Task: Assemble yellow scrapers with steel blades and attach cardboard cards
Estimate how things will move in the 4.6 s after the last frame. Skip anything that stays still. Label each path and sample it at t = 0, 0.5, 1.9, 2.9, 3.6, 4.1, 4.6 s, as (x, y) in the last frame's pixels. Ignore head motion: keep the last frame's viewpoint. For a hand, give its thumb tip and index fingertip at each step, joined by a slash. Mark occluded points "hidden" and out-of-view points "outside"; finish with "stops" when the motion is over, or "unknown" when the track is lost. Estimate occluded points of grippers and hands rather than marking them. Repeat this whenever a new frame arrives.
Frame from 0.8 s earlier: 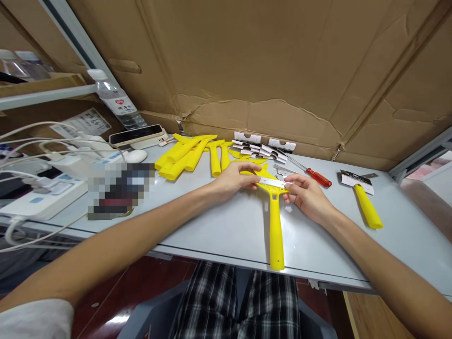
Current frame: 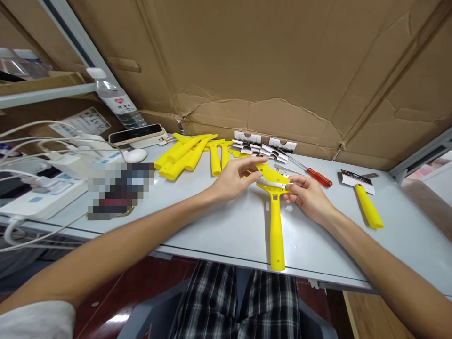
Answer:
yellow scraper handle: (276, 224) (276, 222) (278, 224) (272, 223) (271, 224) (271, 224) (267, 212)
yellow clamp plate: (274, 174) (279, 182) (276, 185) (273, 185) (273, 185) (272, 186) (269, 179)
steel scraper blade: (273, 184) hidden hidden (274, 178) (273, 180) (273, 180) (270, 173)
left hand: (262, 173)/(268, 162) (265, 183)/(267, 178) (265, 181)/(267, 180) (264, 179)/(264, 186) (264, 181)/(265, 186) (263, 181)/(264, 187) (259, 175)/(259, 180)
right hand: (284, 187)/(285, 182) (285, 186)/(285, 181) (289, 179)/(283, 179) (284, 188)/(285, 179) (283, 187)/(285, 180) (283, 186)/(283, 181) (298, 184)/(293, 184)

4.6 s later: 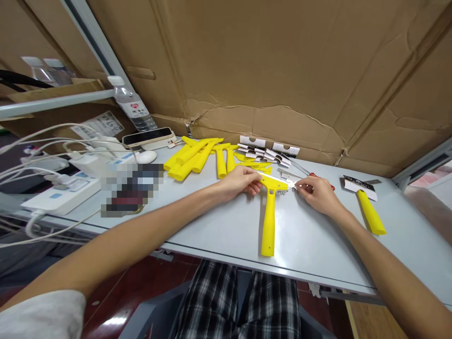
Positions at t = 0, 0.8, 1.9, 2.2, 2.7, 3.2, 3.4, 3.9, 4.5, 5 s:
yellow scraper handle: (270, 215) (270, 217) (278, 229) (281, 235) (280, 237) (280, 236) (280, 236) (277, 230) (275, 222) (270, 222)
yellow clamp plate: (273, 183) (274, 184) (280, 193) (279, 196) (277, 196) (277, 196) (277, 195) (280, 193) (277, 186) (276, 186)
left hand: (262, 178)/(263, 183) (264, 179)/(264, 183) (274, 187)/(271, 194) (276, 191)/(273, 199) (280, 191)/(273, 200) (277, 190)/(273, 198) (275, 190)/(274, 198) (271, 187)/(271, 193) (267, 180)/(268, 187) (267, 180)/(267, 186)
right hand: (301, 188)/(295, 188) (297, 191)/(295, 192) (287, 187)/(286, 188) (280, 193)/(278, 193) (277, 193)/(275, 195) (284, 194)/(277, 193) (288, 195)/(276, 195) (290, 184)/(286, 183) (284, 190)/(286, 195) (283, 191)/(285, 195)

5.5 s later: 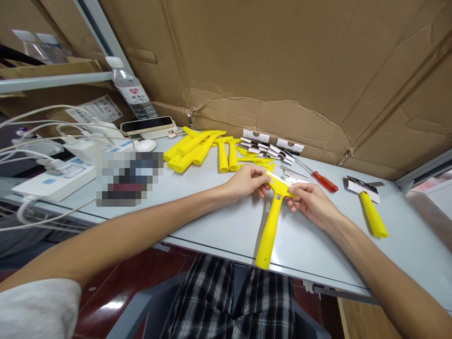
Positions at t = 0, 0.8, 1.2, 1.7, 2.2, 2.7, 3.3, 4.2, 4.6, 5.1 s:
yellow scraper handle: (271, 222) (262, 195) (264, 194) (251, 192) (248, 187) (246, 186) (249, 190) stops
yellow clamp plate: (280, 186) (284, 182) (283, 184) (281, 172) (274, 160) (273, 162) (274, 163) (274, 164) (274, 164) (277, 166)
red-handled screwdriver: (315, 175) (315, 175) (315, 175) (315, 175) (316, 174) (333, 157) (340, 165) (314, 173) (302, 166) (302, 166)
left hand: (271, 178)/(271, 184) (264, 198)/(281, 172) (269, 199)/(279, 177) (266, 193)/(279, 177) (264, 182)/(259, 176) (260, 186)/(257, 179) (266, 185)/(261, 178) (265, 186)/(262, 179) (265, 186)/(268, 178) (267, 189)/(262, 182)
right hand: (287, 190)/(286, 193) (285, 191)/(283, 190) (284, 194)/(283, 193) (319, 169)/(319, 172) (317, 178)/(320, 177) (329, 167)/(327, 165) (352, 160)/(356, 161) (316, 179)/(316, 175) (292, 190)/(288, 189) (297, 183)/(294, 183)

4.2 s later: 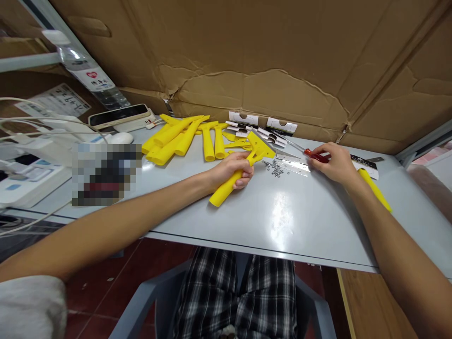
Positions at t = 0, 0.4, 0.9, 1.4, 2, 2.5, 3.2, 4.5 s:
yellow scraper handle: (235, 177) (235, 176) (236, 180) (240, 188) (241, 189) (233, 174) (232, 176) (236, 175)
yellow clamp plate: (261, 146) (261, 146) (263, 148) (269, 157) (270, 159) (260, 142) (258, 142) (255, 142)
red-handled screwdriver: (308, 153) (293, 146) (293, 146) (293, 146) (293, 146) (309, 154) (346, 125) (338, 143)
left hand: (253, 172)/(250, 164) (253, 171)/(256, 163) (254, 175)/(249, 167) (257, 186)/(265, 176) (258, 187)/(264, 177) (251, 170)/(244, 164) stops
right hand: (311, 160)/(311, 155) (285, 174)/(281, 173) (288, 165)/(286, 166) (281, 167)/(279, 168) (287, 163)/(286, 164) (312, 159)/(316, 159) (361, 128)/(365, 128) (359, 136)/(366, 141)

